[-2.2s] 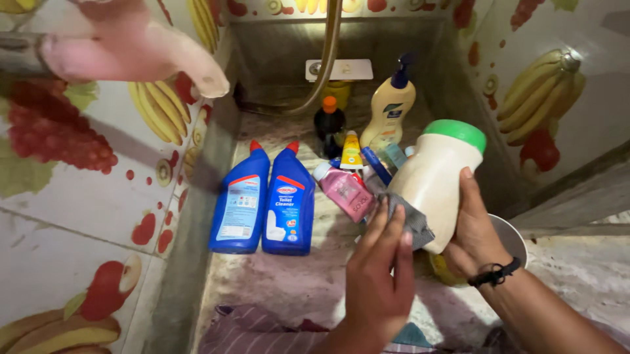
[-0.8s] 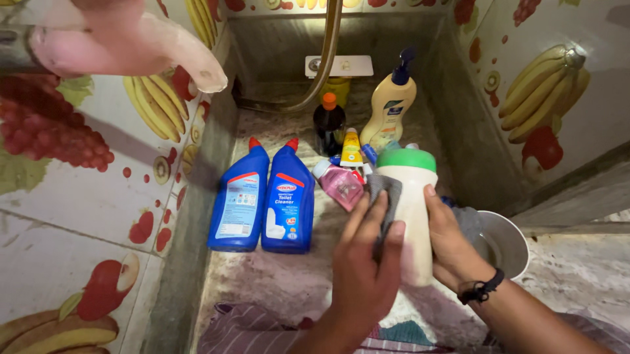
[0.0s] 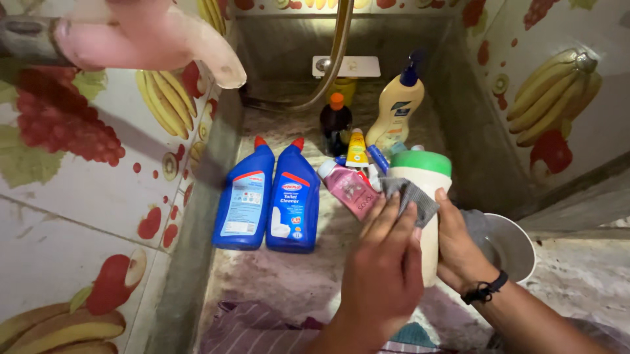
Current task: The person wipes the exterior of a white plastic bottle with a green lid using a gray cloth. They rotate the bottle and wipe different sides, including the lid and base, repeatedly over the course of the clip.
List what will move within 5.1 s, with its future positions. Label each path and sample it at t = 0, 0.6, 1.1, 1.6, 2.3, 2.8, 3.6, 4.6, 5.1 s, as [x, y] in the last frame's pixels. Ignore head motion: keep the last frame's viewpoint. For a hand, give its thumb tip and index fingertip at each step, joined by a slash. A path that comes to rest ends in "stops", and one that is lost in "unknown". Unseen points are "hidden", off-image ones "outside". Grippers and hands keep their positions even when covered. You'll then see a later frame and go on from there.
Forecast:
white plastic bottle with green lid: [421, 216] [416, 218] [437, 201] [414, 222] [413, 219] [427, 202] [399, 220] [417, 196] [420, 199]
gray cloth: [409, 201] [390, 187] [415, 213] [389, 190] [386, 192] [391, 193] [400, 195] [366, 230] [453, 230]
left hand: [415, 236]/[411, 206] [392, 202]/[385, 181] [423, 249]/[417, 218] [386, 201]/[383, 187] [385, 207]/[382, 192] [376, 223]/[383, 217] [403, 222]/[403, 198] [359, 225]/[374, 225] [453, 270]/[453, 246]
right hand: [440, 189]/[402, 189] [439, 192]/[405, 188] [473, 173]/[421, 172] [446, 194]/[401, 194] [432, 191]/[398, 195] [465, 174]/[417, 172] [410, 206]/[387, 207] [452, 178]/[417, 178] [449, 188]/[415, 201]

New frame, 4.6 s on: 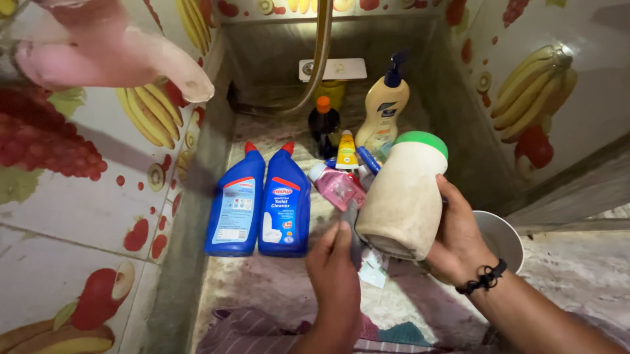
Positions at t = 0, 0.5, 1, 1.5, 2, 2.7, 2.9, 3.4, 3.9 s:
white plastic bottle with green lid: [405, 196] [408, 198] [418, 202] [420, 207] [413, 206] [423, 209] [418, 213] [413, 218] [412, 215]
gray cloth: [354, 231] [437, 228] [402, 213] [383, 205] [438, 243] [408, 219] [403, 230] [401, 230] [400, 261]
left hand: [348, 227]/[362, 226] [438, 268]/[437, 245] [410, 255]/[410, 225] [379, 232]/[377, 205] [433, 295]/[442, 266] [420, 254]/[403, 219] [411, 250]/[410, 227] [402, 246]/[405, 223] [401, 259]/[395, 254]
right hand: [438, 177]/[404, 177] [435, 186]/[404, 201] [433, 186]/[408, 194] [442, 181]/[409, 184] [434, 181]/[402, 188] [447, 190]/[414, 187] [446, 189]/[413, 188] [436, 191]/[404, 194] [436, 189]/[410, 187]

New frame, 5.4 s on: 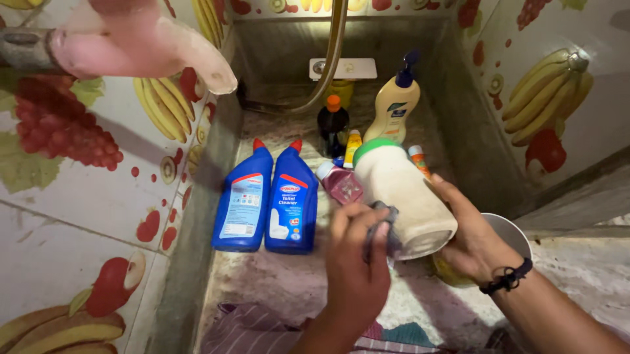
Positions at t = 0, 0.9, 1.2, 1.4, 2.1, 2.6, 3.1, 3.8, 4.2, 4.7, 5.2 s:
white plastic bottle with green lid: [403, 199] [401, 240] [407, 207] [400, 233] [419, 202] [417, 209] [411, 219] [405, 204] [404, 220] [407, 214] [410, 195]
gray cloth: [384, 227] [386, 210] [430, 237] [383, 201] [409, 224] [370, 221] [393, 217] [420, 233] [389, 192] [393, 197] [366, 220]
left hand: [381, 226]/[383, 213] [386, 228]/[391, 207] [434, 293]/[447, 257] [381, 228]/[386, 202] [415, 255]/[423, 235] [373, 211]/[375, 204] [391, 230]/[392, 214] [420, 294]/[438, 261] [386, 214]/[391, 189] [394, 209]/[390, 196] [366, 217]/[366, 219]
right hand: [437, 182]/[407, 188] [414, 218]/[391, 227] [433, 186]/[399, 199] [413, 204]/[382, 213] [451, 179]/[406, 187] [453, 187]/[402, 192] [422, 195]/[399, 206] [429, 180]/[394, 191] [414, 194]/[390, 198] [425, 187]/[394, 189] [442, 172]/[424, 191]

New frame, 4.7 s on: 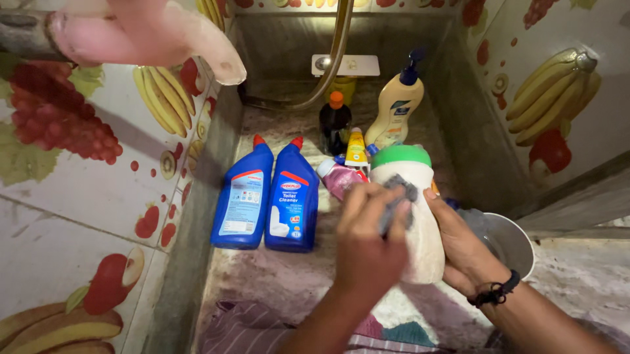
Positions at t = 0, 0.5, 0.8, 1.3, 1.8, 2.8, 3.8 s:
white plastic bottle with green lid: [409, 213] [412, 194] [419, 200] [414, 223] [443, 191] [390, 231] [406, 228]
gray cloth: [398, 197] [369, 220] [363, 222] [383, 204] [411, 220] hidden [406, 210]
left hand: [399, 208]/[394, 195] [370, 217]/[370, 218] [371, 210]/[371, 209] [383, 211]/[383, 189] [417, 270]/[432, 241] [447, 328]/[447, 313] [407, 243]/[419, 223]
right hand: [429, 186]/[396, 188] [445, 172]/[426, 191] [455, 174]/[417, 178] [440, 192]/[404, 193] [483, 167]/[433, 167] [410, 203]/[394, 211] [421, 197]/[398, 199]

